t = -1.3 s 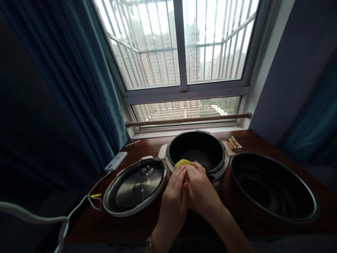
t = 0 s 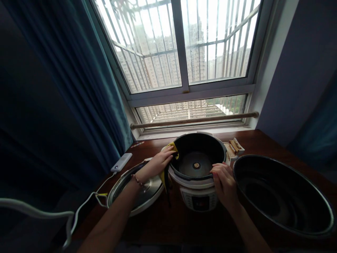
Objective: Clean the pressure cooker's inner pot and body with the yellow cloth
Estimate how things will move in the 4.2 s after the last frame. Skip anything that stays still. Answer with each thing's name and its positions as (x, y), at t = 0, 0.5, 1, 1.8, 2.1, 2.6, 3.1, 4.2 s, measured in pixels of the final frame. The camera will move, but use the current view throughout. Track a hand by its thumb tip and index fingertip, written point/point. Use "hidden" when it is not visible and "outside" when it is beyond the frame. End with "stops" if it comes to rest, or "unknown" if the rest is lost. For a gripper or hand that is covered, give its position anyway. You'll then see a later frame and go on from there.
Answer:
yellow cloth with black trim: (171, 157) (183, 139) (189, 137) (187, 139) (186, 140) (196, 138) hidden (179, 186)
left hand: (174, 156)/(178, 154) (181, 144)/(187, 137) (183, 140)/(193, 132) unknown

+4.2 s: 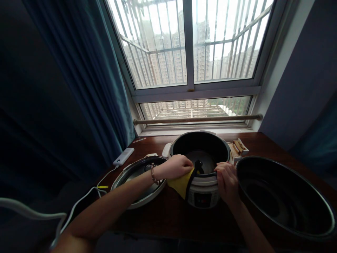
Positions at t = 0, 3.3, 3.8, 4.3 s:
yellow cloth with black trim: (183, 181) (216, 175) hidden hidden
left hand: (193, 168)/(192, 174) (179, 144)/(180, 138) stops
right hand: (220, 173)/(215, 174) (202, 171)/(201, 169) unknown

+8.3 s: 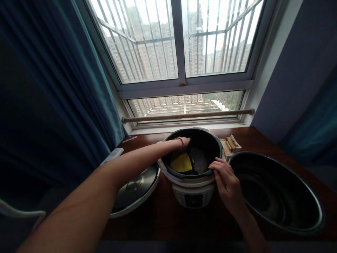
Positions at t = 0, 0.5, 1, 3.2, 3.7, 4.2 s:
yellow cloth with black trim: (182, 162) (188, 164) (195, 167) (195, 167) (197, 169) (200, 138)
right hand: (216, 173)/(210, 170) (216, 173)/(210, 169) (216, 173)/(209, 170) (192, 164)/(190, 164) (186, 155)/(188, 153) (195, 145)/(196, 145)

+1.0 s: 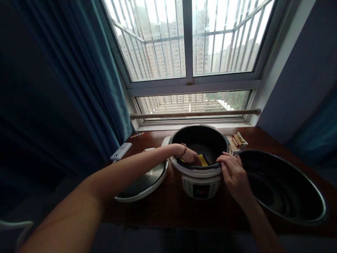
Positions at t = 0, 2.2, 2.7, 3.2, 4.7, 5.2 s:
yellow cloth with black trim: (202, 160) (201, 162) (203, 163) (207, 135) hidden hidden
left hand: (196, 164)/(202, 165) (194, 177)/(193, 164) (194, 176)/(193, 164) (193, 175)/(194, 164) (217, 160)/(205, 169) unknown
right hand: (223, 165)/(216, 162) (198, 159)/(196, 158) (193, 150)/(194, 148) (201, 141)/(202, 142) (227, 148)/(220, 154) (225, 150)/(223, 158)

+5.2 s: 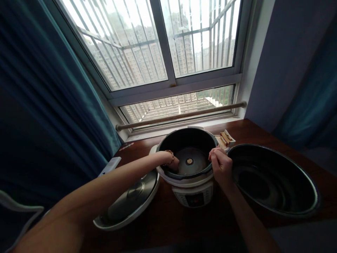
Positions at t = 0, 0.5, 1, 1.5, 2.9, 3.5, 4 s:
yellow cloth with black trim: hidden hidden (172, 171) (194, 186) (199, 140) (160, 148) (162, 183)
right hand: (213, 153)/(212, 162) (212, 153)/(212, 162) (212, 154)/(212, 163) (209, 153)/(209, 162) (196, 133)/(194, 136) (155, 140)/(159, 143) (163, 205)/(165, 202)

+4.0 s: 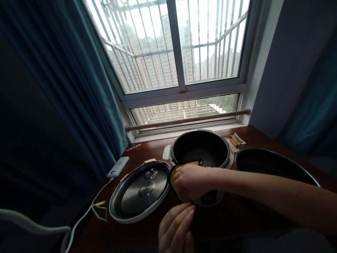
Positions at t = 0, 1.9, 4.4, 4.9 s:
yellow cloth with black trim: (182, 176) (330, 192) (235, 134) (235, 144)
pressure cooker inner pot: (274, 174) (280, 182) (199, 142) (200, 146)
left hand: (187, 231)/(194, 213) (248, 203)/(242, 185) (140, 143)/(159, 137) (145, 148)/(162, 144)
right hand: (185, 195)/(186, 193) (333, 180)/(329, 178) (222, 121)/(223, 124) (221, 131)/(222, 132)

